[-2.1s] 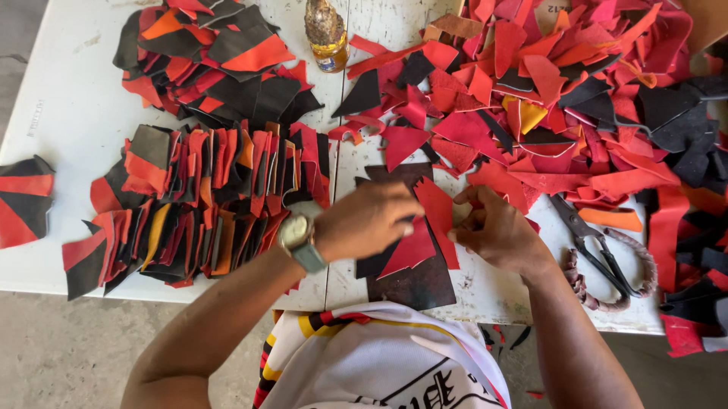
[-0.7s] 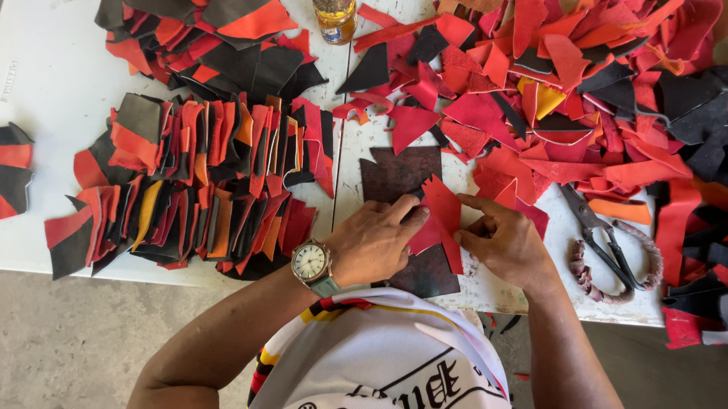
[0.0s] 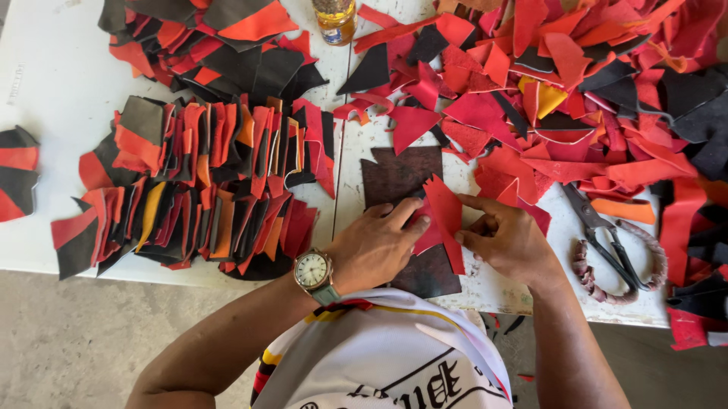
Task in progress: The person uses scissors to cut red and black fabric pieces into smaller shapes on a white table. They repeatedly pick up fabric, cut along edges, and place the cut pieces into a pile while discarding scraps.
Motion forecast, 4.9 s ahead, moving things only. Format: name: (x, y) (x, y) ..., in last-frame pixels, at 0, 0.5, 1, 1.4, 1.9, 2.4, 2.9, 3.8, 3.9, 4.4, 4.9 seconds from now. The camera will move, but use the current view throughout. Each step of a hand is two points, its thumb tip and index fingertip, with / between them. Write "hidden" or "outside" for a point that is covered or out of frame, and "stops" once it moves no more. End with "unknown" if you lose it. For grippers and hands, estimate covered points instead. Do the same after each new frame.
scissors with wrapped handles: (603, 236) (603, 236) (598, 237) (636, 258) (590, 238) (589, 225) (578, 218) stops
red scrap with jagged end: (447, 216) (445, 214) (451, 231) (526, 164) (580, 174) (509, 224) (445, 213) (442, 209) (442, 209) (442, 207) (438, 203)
black and crimson patchwork piece: (424, 231) (399, 235) (399, 235) (399, 235) (399, 235) (399, 235) (420, 228) (419, 231) (420, 229) (394, 214) (393, 216)
left hand: (407, 250)/(423, 219) (406, 196)/(421, 159) (440, 213)/(459, 197) (500, 159)/(491, 142) (558, 168)/(540, 151) (520, 209)/(529, 208) (409, 258)/(427, 228) (404, 258)/(429, 221) (404, 254)/(431, 223) (419, 257)/(432, 224) (409, 254)/(427, 221)
right hand: (459, 237)/(463, 201) (472, 238)/(482, 200) (603, 271)/(628, 242) (631, 261)/(611, 270) (557, 229)/(552, 252) (605, 246)/(663, 213) (462, 201)/(459, 192) (454, 197)/(452, 190) (455, 197)/(454, 190) (539, 225)/(544, 209) (452, 245)/(462, 207)

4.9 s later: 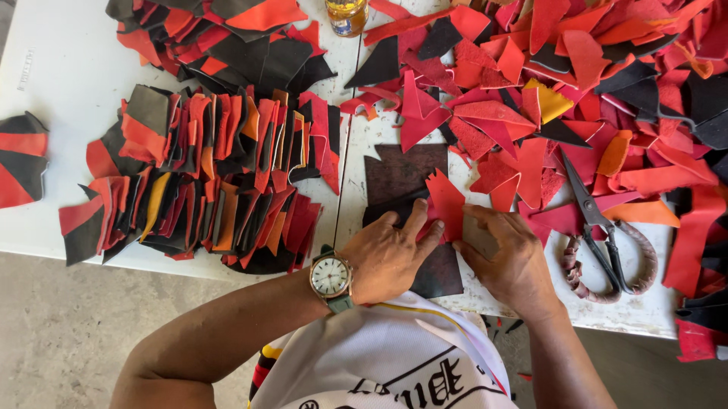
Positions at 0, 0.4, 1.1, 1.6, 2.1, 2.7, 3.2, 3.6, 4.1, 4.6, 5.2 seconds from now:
red scrap with jagged end: (446, 203) (446, 207) (447, 211) (444, 207) (423, 185) (417, 180) (402, 206) (155, 156) hidden hidden hidden
black and crimson patchwork piece: (398, 216) (402, 212) (421, 227) (409, 244) (396, 234) (396, 241) (389, 248) (112, 196) (130, 132) hidden hidden
orange-red and black patchwork piece: (260, 10) (260, 10) (260, 10) (260, 10) (260, 10) (260, 10) (260, 10) (260, 10) (260, 10) outside outside
left hand: (414, 255)/(433, 222) (417, 250)/(435, 221) (410, 255)/(435, 225) (420, 220)/(413, 198) (402, 199)/(384, 182) (409, 213)/(398, 188) (393, 234)/(383, 205) (141, 166)/(149, 137) (155, 116)/(143, 82) outside outside
right hand: (459, 248)/(471, 208) (483, 227)/(488, 201) (464, 209)/(463, 190) (456, 241)/(455, 208) (458, 222)/(453, 198) (457, 224)/(452, 202) (421, 232)/(423, 210) (432, 243)/(433, 221) (433, 235)/(436, 219) (398, 255)/(399, 227) (393, 236)/(404, 194)

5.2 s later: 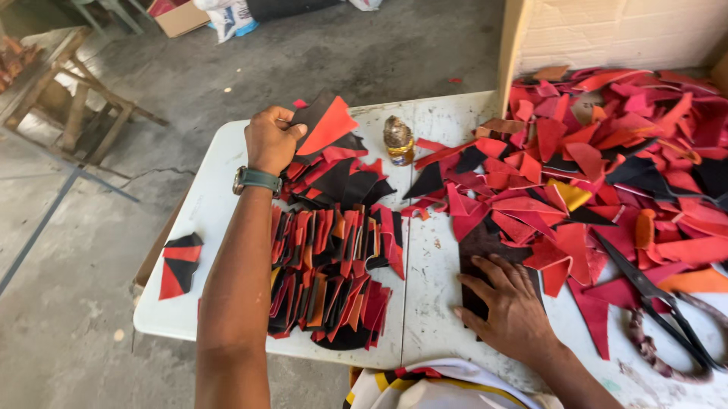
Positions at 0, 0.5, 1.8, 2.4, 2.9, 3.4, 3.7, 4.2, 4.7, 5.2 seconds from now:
orange-red and black patchwork piece: (321, 124) (435, 178) (406, 179) (507, 372) (476, 284) (499, 296) (481, 284) (477, 284) (491, 282) (471, 247)
left hand: (312, 124)/(298, 112) (411, 189)/(414, 173) (373, 193)/(377, 181) (484, 348)/(487, 338) (461, 272)/(458, 259) (503, 291)/(505, 290) (461, 261)/(442, 261) (443, 269)/(433, 271) (481, 293)/(464, 259) (455, 250)/(462, 230)
right hand: (458, 315)/(462, 276) (445, 234)/(460, 182) (442, 330)/(438, 297) (486, 205)/(484, 183) (496, 365)/(492, 323) (494, 368)/(495, 330) (496, 368)/(501, 333) (502, 353)/(499, 309) (500, 351)/(501, 308) (504, 352)/(506, 308)

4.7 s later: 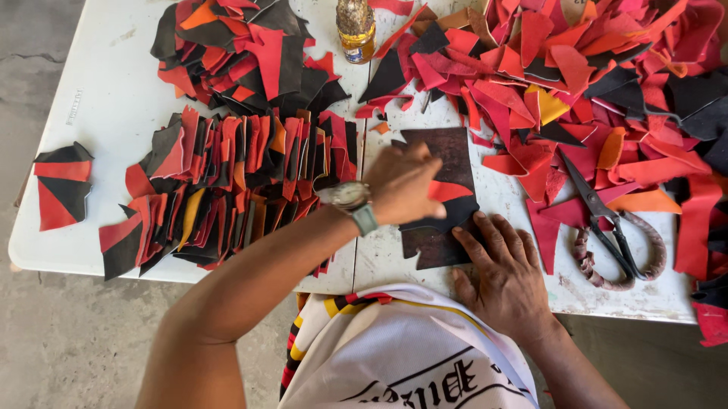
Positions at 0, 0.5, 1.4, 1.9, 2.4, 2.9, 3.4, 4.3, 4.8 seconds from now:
scissors with wrapped handles: (603, 217) (603, 217) (603, 219) (626, 228) (635, 239) (630, 241) (534, 207) (519, 215) (517, 208)
orange-red and black patchwork piece: (448, 201) (435, 163) (434, 166) (435, 194) (435, 198) (450, 168) (502, 141) (484, 170) (476, 191)
left hand: (439, 213)/(424, 176) (418, 167)/(427, 143) (413, 172)/(422, 143) (430, 186)/(453, 181) (429, 188)/(453, 183) (446, 153)/(464, 149) (491, 133)/(524, 109) (475, 167)/(504, 145) (468, 185)/(499, 164)
right hand: (456, 271)/(461, 229) (460, 272)/(467, 229) (609, 255)/(634, 228) (621, 261)/(626, 256) (604, 271)/(601, 248) (577, 274)/(594, 254) (499, 211)/(500, 215) (490, 219)/(492, 227) (483, 216)/(482, 225)

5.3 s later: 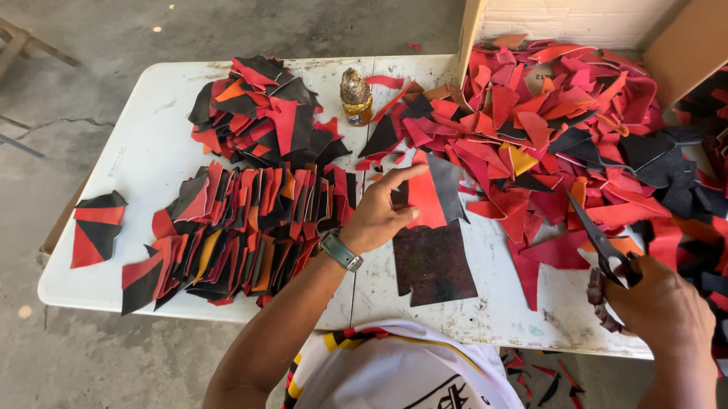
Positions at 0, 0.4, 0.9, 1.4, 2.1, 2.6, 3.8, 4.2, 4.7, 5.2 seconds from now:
scissors with wrapped handles: (606, 256) (576, 258) (595, 271) stops
orange-red and black patchwork piece: (432, 191) (426, 195) (422, 233) (414, 246) (412, 239) (426, 235) stops
black pointed scrap: hidden hidden hidden hidden hidden hidden (684, 149) (646, 141) (714, 112) (504, 208)
left hand: (415, 211)/(426, 168) (412, 214)/(416, 171) (417, 228)/(421, 207) (409, 239)/(421, 224) (403, 228)/(410, 216) (417, 246)/(428, 237) (423, 255)/(425, 236) stops
right hand: (602, 283)/(625, 282) (567, 263)/(582, 254) (468, 265)/(481, 245) (445, 310)/(452, 282) (444, 292)/(442, 256) (450, 299)/(438, 274) (693, 152)/(716, 168) (616, 148)/(661, 132) outside/(726, 101) (531, 202)/(519, 180)

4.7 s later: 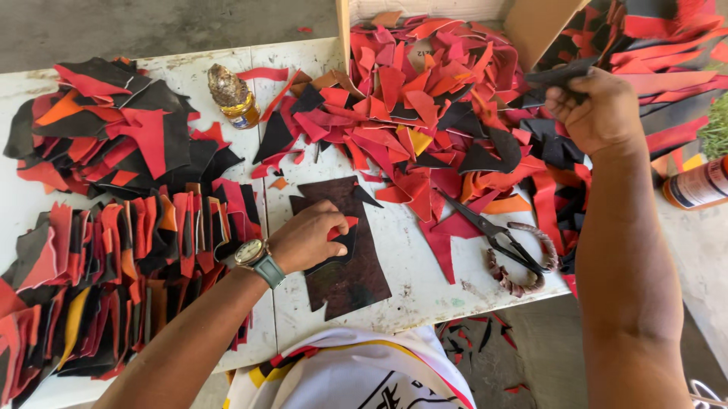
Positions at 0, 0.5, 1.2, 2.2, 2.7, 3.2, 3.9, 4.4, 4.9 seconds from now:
black pointed scrap: (560, 77) (408, 193) (373, 244) (371, 240) (374, 238) (373, 240) (370, 235) stops
left hand: (342, 252)/(340, 233) (344, 252)/(341, 234) (344, 253)/(343, 233) (340, 251)/(348, 228) (332, 218)/(354, 223) (335, 255)/(347, 230) (336, 255)/(347, 230) (333, 256)/(352, 236) (330, 254)/(349, 229)
right hand: (576, 71)/(566, 66) (430, 183)/(417, 163) (366, 228)/(365, 205) (388, 257)/(397, 232) (390, 253)/(403, 229) (390, 258)/(400, 235) (388, 251)/(396, 228) (388, 250)/(389, 231) (393, 252)/(384, 235)

